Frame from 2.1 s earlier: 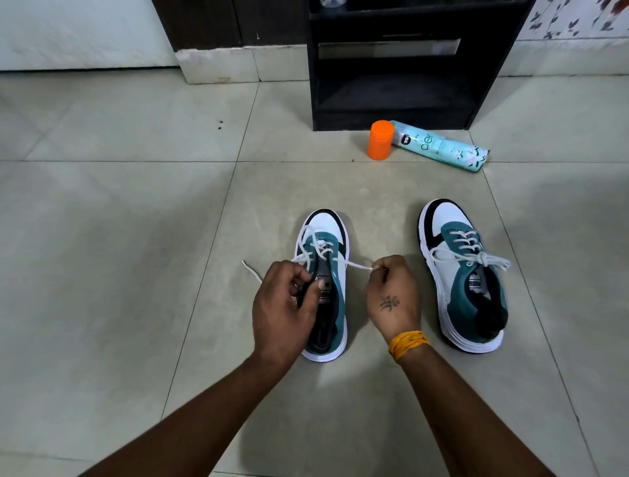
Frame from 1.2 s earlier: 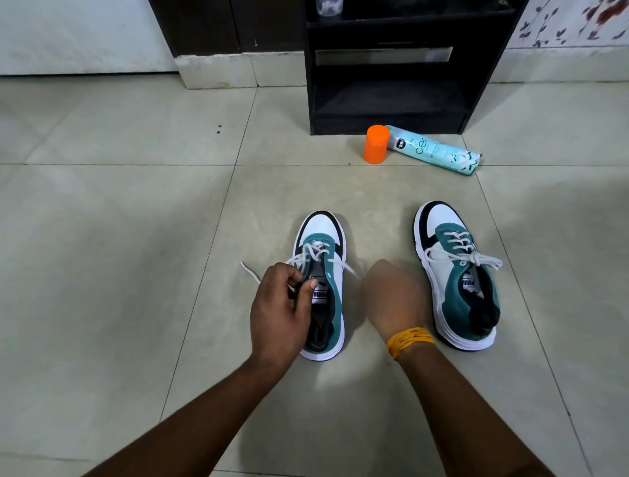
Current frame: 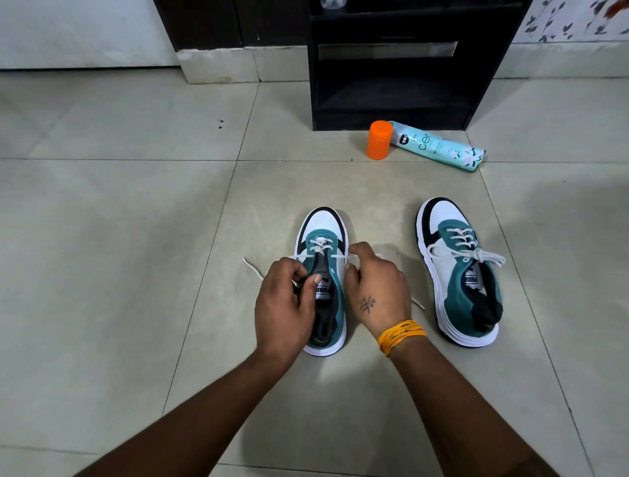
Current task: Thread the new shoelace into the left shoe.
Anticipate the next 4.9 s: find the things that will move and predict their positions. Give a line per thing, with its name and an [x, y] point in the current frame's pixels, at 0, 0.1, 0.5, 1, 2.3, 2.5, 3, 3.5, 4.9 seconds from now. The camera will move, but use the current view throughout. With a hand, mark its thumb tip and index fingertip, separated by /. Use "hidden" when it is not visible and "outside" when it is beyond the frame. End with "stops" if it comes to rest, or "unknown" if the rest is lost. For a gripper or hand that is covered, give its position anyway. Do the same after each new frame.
white shoelace: [322, 248] [322, 247] [324, 249] [328, 250] [311, 250] [324, 237] [327, 234] [323, 243] [317, 245]
left hand: [312, 275]/[302, 279] [311, 274]/[301, 279] [311, 274]/[301, 278] [317, 271]/[307, 266] [325, 227]/[326, 231] [316, 217]/[318, 221] [317, 225]/[320, 226] [312, 239]/[315, 240] [308, 261]/[312, 259]
right hand: [349, 262]/[349, 255] [346, 259]/[347, 258] [345, 259]/[346, 255] [354, 265]/[350, 263] [333, 241]/[328, 235] [355, 240]/[356, 247] [346, 238]/[344, 238] [336, 244]/[333, 242] [320, 258]/[318, 261]

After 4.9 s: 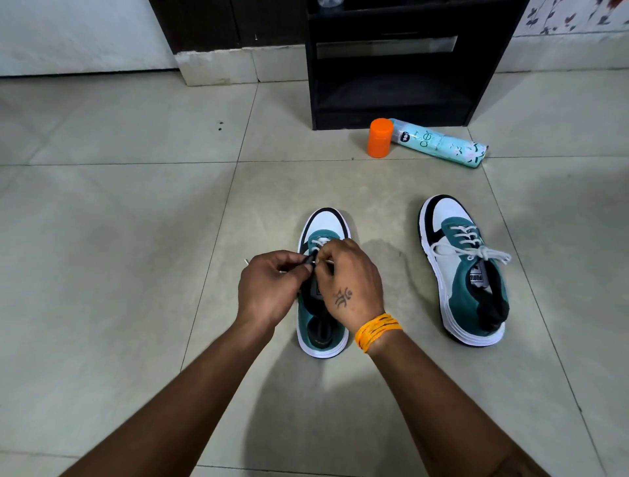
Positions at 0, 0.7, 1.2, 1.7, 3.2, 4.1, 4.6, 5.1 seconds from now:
white shoelace: [318, 246] [314, 256] [314, 254] [313, 255] [316, 252] [309, 254] [281, 212] [276, 203]
left hand: [310, 262]/[314, 261] [283, 283]/[278, 283] [278, 287]/[272, 283] [274, 287]/[268, 282] [296, 264]/[300, 275] [282, 248]/[277, 259] [270, 210]/[261, 225] [256, 202]/[252, 216]
right hand: [322, 259]/[320, 262] [328, 284]/[340, 280] [329, 283]/[339, 280] [329, 282]/[340, 280] [338, 274]/[347, 274] [333, 270]/[345, 274] [309, 223]/[309, 231] [306, 219]/[302, 226]

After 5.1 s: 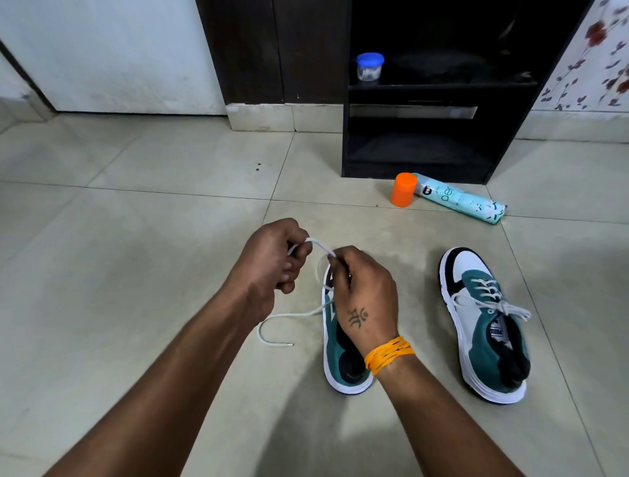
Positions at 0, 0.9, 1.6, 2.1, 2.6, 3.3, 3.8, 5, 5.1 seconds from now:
white shoelace: [316, 244] [328, 253] [342, 286] [357, 290] [355, 287] stops
teal and white sneaker: [338, 322] [338, 322] [348, 317] [352, 318] stops
left hand: [303, 243]/[297, 255] [314, 246]/[326, 241] [326, 258]/[332, 258] [349, 299]/[355, 298] [342, 299]/[338, 300] [349, 300]/[355, 293] [346, 313]/[337, 307] [344, 311]/[336, 311] [343, 311]/[335, 312]
right hand: [339, 260]/[334, 266] [344, 264]/[337, 267] [356, 309]/[365, 296] [360, 309]/[364, 301] [361, 311]/[364, 303] [377, 307]/[365, 294] [400, 310]/[396, 313] [383, 310]/[384, 313] [402, 322]/[402, 324]

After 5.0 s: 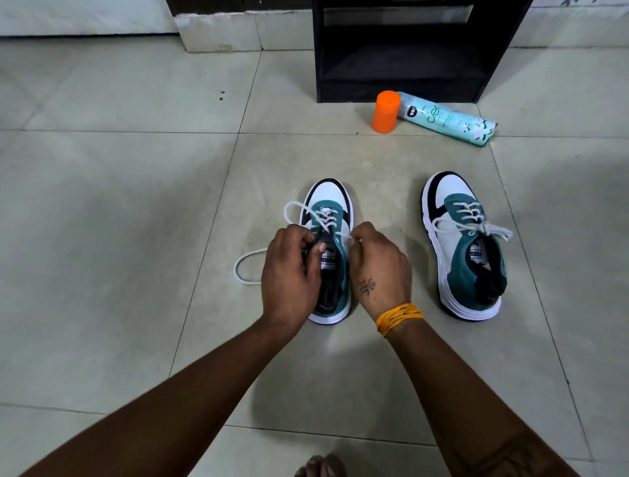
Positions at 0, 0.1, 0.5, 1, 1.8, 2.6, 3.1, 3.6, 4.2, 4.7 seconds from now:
white shoelace: [322, 218] [327, 221] [326, 221] [327, 221] [341, 232] [321, 210] [327, 207] [329, 210] [329, 217] [322, 224]
left hand: [319, 244]/[311, 244] [317, 244]/[309, 245] [317, 243]/[309, 244] [316, 244]/[309, 243] [340, 235]/[341, 225] [312, 190]/[313, 194] [312, 190]/[312, 195] [311, 207]/[313, 205] [323, 224]/[316, 221] [311, 233]/[317, 235]
right hand: [361, 241]/[363, 243] [381, 252]/[381, 254] [357, 235]/[359, 239] [353, 234]/[354, 234] [351, 231]/[349, 229] [364, 228]/[360, 229] [351, 222]/[349, 223] [350, 213]/[344, 212] [342, 222]/[336, 216] [330, 236]/[326, 235]

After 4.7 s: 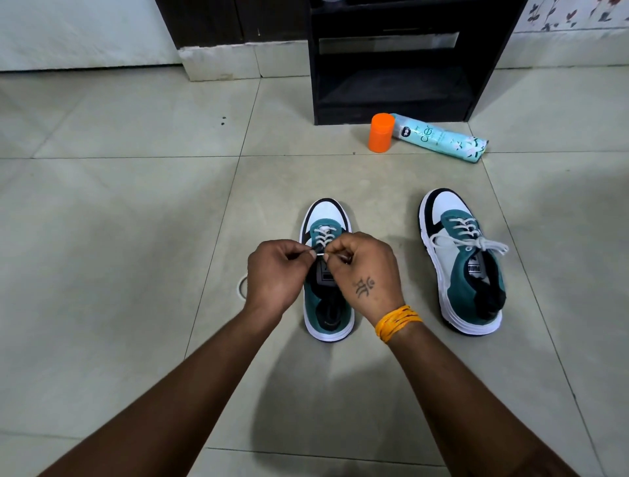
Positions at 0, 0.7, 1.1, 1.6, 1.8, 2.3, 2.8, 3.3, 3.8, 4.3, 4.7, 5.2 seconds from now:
white shoelace: [322, 244] [322, 239] [318, 249] [318, 250] [323, 247] [321, 245] [315, 250] [317, 245] [308, 246] [287, 204] [282, 206] [279, 212]
teal and white sneaker: [325, 271] [323, 272] [324, 272] [323, 272] [324, 272] [324, 272] [324, 273] [324, 270] [311, 271] stops
left hand: [312, 253]/[317, 255] [303, 259]/[310, 259] [279, 284]/[286, 281] [282, 289]/[282, 285] [306, 262]/[309, 260] [306, 262]/[307, 263] [294, 253]/[303, 248] [295, 250]/[296, 254] [296, 228]/[294, 249] [276, 198]/[277, 218] [276, 201]/[277, 220] [279, 209]/[287, 220]
right hand: [330, 256]/[326, 255] [323, 258]/[320, 253] [334, 271]/[344, 269] [334, 270]/[341, 268] [334, 271]/[342, 269] [335, 270]/[343, 266] [337, 269]/[344, 266] [342, 264]/[347, 262] [335, 252]/[338, 247] [316, 216]/[315, 218] [311, 208]/[306, 207] [302, 201]/[295, 199]

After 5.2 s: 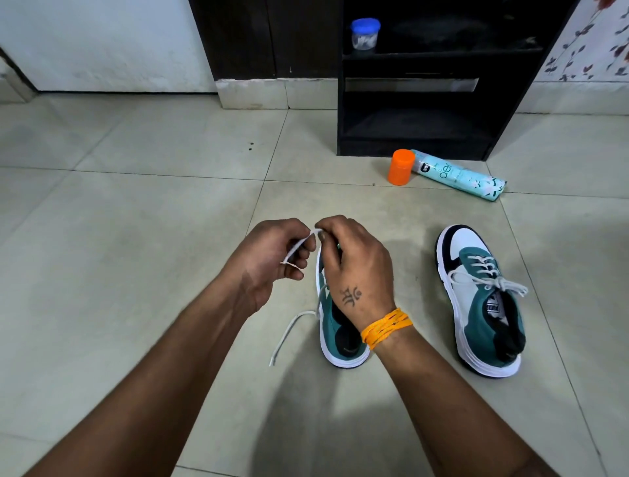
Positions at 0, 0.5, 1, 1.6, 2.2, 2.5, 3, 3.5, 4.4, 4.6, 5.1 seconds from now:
white shoelace: [307, 239] [310, 231] [319, 247] [346, 267] [347, 269] [348, 268] [349, 283] [339, 284] [341, 274] stops
teal and white sneaker: [331, 300] [331, 300] [331, 300] [331, 300] [350, 299] [353, 298] [350, 297] [346, 297] stops
left hand: [307, 236]/[314, 248] [299, 234]/[305, 234] [297, 242]/[300, 217] [337, 265]/[341, 263] [343, 285]/[340, 287] [344, 285]/[347, 287] [338, 295]/[335, 287] [334, 294]/[323, 303] [340, 293]/[330, 306] stops
right hand: [329, 230]/[321, 228] [329, 258]/[323, 232] [338, 248]/[333, 246] [355, 283]/[365, 275] [358, 292]/[357, 292] [364, 293]/[357, 287] [377, 281]/[372, 283] [366, 287]/[365, 279] [364, 282]/[362, 276] [394, 285]/[394, 286] [377, 279]/[374, 278]

